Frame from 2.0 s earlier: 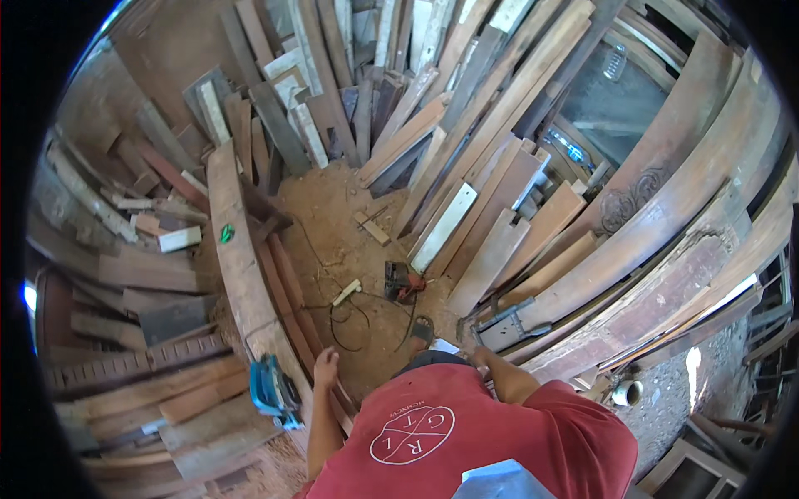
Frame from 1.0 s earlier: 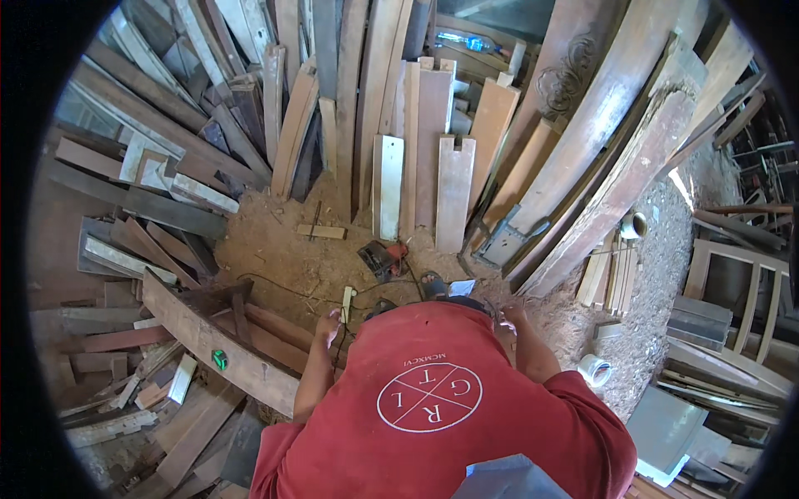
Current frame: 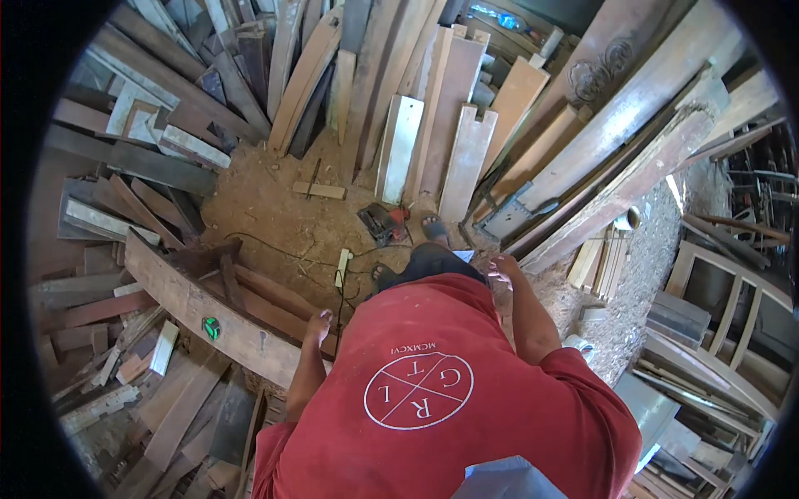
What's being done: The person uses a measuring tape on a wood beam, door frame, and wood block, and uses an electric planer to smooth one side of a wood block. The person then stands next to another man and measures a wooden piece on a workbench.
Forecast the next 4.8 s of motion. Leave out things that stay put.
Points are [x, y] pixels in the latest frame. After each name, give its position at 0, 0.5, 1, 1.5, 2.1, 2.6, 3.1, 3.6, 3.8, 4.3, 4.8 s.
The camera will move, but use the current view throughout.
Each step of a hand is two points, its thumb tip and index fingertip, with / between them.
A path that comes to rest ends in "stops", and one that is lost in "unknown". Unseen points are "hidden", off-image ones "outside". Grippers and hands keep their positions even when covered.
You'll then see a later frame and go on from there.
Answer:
brown plank with notched end: [467, 163] [467, 163] [462, 164] [464, 165] [467, 173] [471, 200] [458, 209] [445, 222] [434, 237] [429, 261] [482, 363]
left hand: [329, 312]/[331, 312] [337, 328]/[339, 326] [380, 351]/[376, 352] [412, 359]/[406, 358] [450, 384]/[444, 383] [455, 387]/[449, 384] [469, 365]/[465, 362] [479, 351]/[475, 351] [459, 328]/[459, 325] [416, 310]/[411, 290] [519, 389]/[506, 384]
right hand: [489, 257]/[488, 260] [474, 167]/[474, 169] [471, 126]/[473, 109] [474, 144]/[474, 113] [481, 150]/[475, 117] [495, 191]/[494, 167] [465, 205]/[472, 182] [461, 227]/[448, 206] [467, 232]/[446, 215] [475, 244]/[462, 273] [391, 332]/[399, 333]

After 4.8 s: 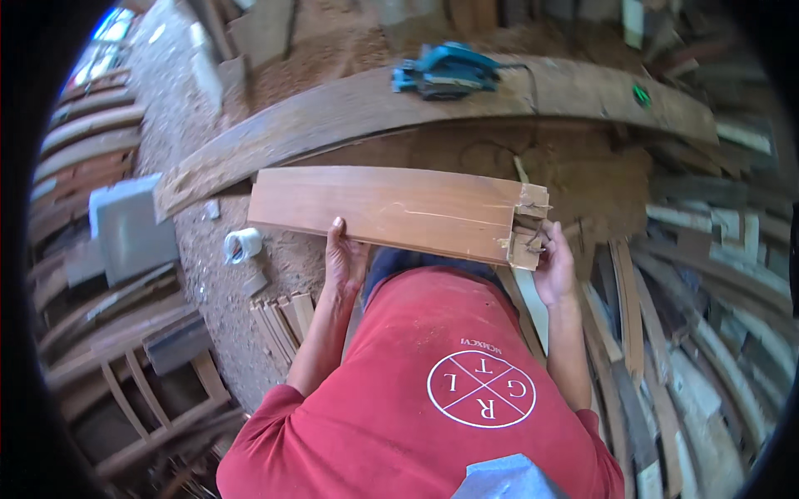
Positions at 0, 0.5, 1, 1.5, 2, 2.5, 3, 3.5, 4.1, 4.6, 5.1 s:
brown plank with notched end: [397, 212] [311, 180] [230, 163] [320, 80] [342, 95] [510, 157] [530, 291] [505, 340] [496, 381] [488, 374] [491, 372]
left hand: [340, 220]/[353, 209] [284, 205]/[292, 185] [258, 175]/[256, 163] [337, 154]/[323, 123] [375, 165]/[368, 136] [495, 154]/[507, 135] [548, 236]/[544, 237] [514, 269]/[501, 282] [452, 168]/[443, 156] [495, 216]/[499, 204] [458, 165]/[463, 154]
right hand: [558, 225]/[534, 215] [497, 132]/[475, 129] [488, 108]/[497, 100] [357, 62]/[358, 62] [373, 95]/[390, 78] [549, 348]/[555, 362] [464, 379]/[467, 343] [468, 408]/[466, 397] [490, 383]/[483, 388] [479, 369]/[480, 378] [449, 328]/[445, 327]

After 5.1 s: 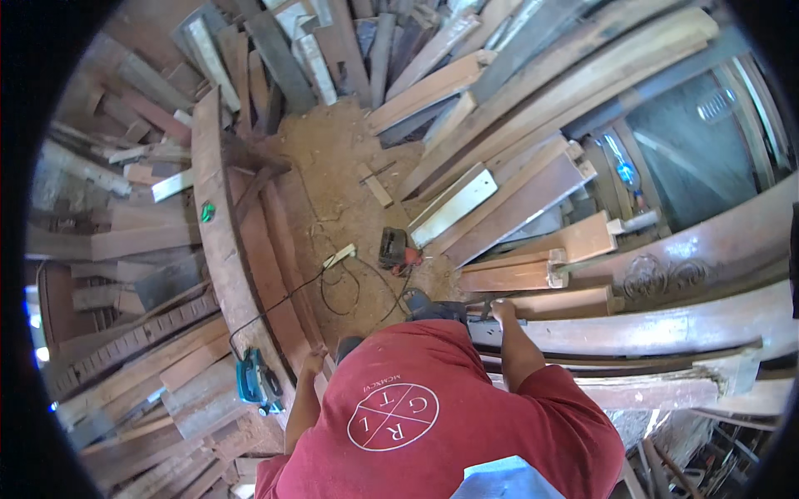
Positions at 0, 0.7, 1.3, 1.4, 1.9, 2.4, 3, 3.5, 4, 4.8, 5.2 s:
green tape measure: [207, 212] [207, 212] [207, 212] [207, 212] [207, 212] [205, 226] [206, 109] [200, 107] [211, 130] [222, 107] [224, 99]
left hand: [328, 351]/[322, 344] [329, 330]/[329, 329] [242, 216]/[234, 214] [239, 214]/[227, 213] [236, 221]/[224, 221] [218, 229]/[202, 247] [223, 113]/[208, 124] [213, 101]/[198, 115] [219, 135]/[220, 144] [235, 124]/[240, 130] [236, 125]/[239, 130]
right hand: [492, 302]/[495, 304] [387, 220]/[385, 218] [390, 170]/[394, 172] [375, 142]/[381, 143] [396, 175]/[402, 169] [360, 129]/[361, 130] [345, 72]/[345, 74] [210, 105]/[212, 116] [223, 133]/[215, 139] [232, 114]/[226, 118] [239, 107]/[241, 110]

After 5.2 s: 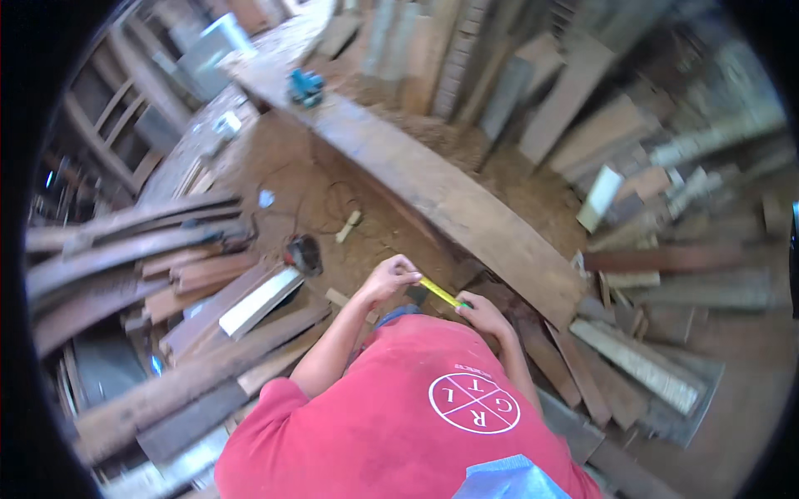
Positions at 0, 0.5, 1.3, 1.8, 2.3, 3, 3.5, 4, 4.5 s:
green tape measure: [464, 307] [493, 329] [524, 349] [532, 352] [522, 355] [501, 349] [481, 375] [515, 350] [577, 266]
left hand: [419, 278]/[413, 275] [433, 273]/[430, 268] [345, 319]/[340, 316] [367, 298]/[362, 293] [356, 308]/[351, 305] [373, 263]/[372, 259] [415, 253]/[414, 256] [524, 314]/[517, 325] [574, 274]/[576, 260]
right hand: [457, 311]/[460, 310] [484, 325]/[486, 326] [526, 346]/[523, 347] [533, 352]/[530, 352] [523, 358]/[520, 354] [501, 349]/[497, 348] [477, 370]/[475, 374] [527, 342]/[523, 344] [589, 313]/[590, 314]

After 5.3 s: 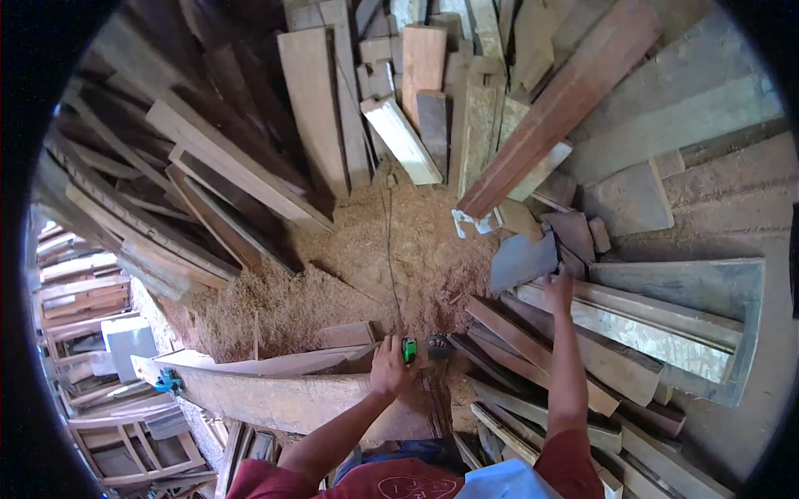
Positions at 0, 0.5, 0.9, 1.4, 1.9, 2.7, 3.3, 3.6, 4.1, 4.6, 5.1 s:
green tape measure: [408, 351] [402, 356] [405, 359] [407, 356] [407, 352] [313, 392] [308, 453] [334, 461] [393, 428] [425, 415] [438, 414]
wide dusty grey-brown board: [569, 235] [569, 235] [562, 224] [554, 199] [545, 195] [408, 321] [321, 407] [328, 408] stops
left hand: [417, 357]/[403, 333] [411, 359]/[400, 339] [413, 360]/[402, 339] [415, 359]/[403, 336] [418, 357]/[403, 334] [324, 385]/[309, 381] [294, 451]/[297, 444] [322, 450]/[328, 448] [281, 425]/[283, 425] [276, 415]/[278, 412] [276, 416]/[278, 414]
right hand: [547, 275]/[560, 264] [566, 245]/[597, 238] [582, 241]/[589, 236] [579, 198]/[586, 185] [560, 195]/[566, 184] [523, 388]/[527, 359] [354, 455]/[353, 437] [322, 471]/[320, 457] [387, 432]/[392, 418] [416, 423]/[421, 409] [433, 417]/[436, 404]

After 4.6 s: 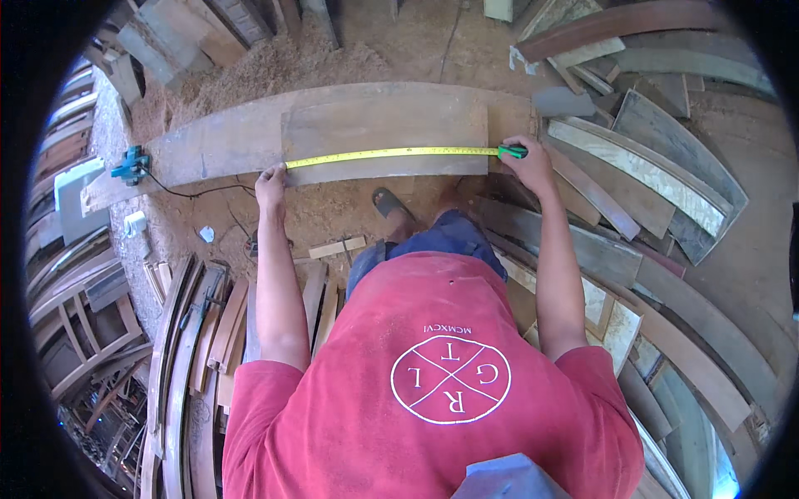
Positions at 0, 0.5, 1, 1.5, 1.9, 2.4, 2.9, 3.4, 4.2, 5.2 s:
green tape measure: [513, 151] [526, 152] [529, 153] [528, 151] [529, 152] [532, 151] [536, 150] [535, 150] [522, 148] [513, 149]
right hand: [504, 156]/[509, 144] [518, 156]/[522, 146] [521, 156]/[524, 147] [517, 156]/[521, 148] [517, 156]/[522, 149] [522, 156]/[526, 149] [525, 156]/[533, 151] [523, 157]/[534, 151] [513, 155]/[524, 151] [500, 158]/[508, 153]

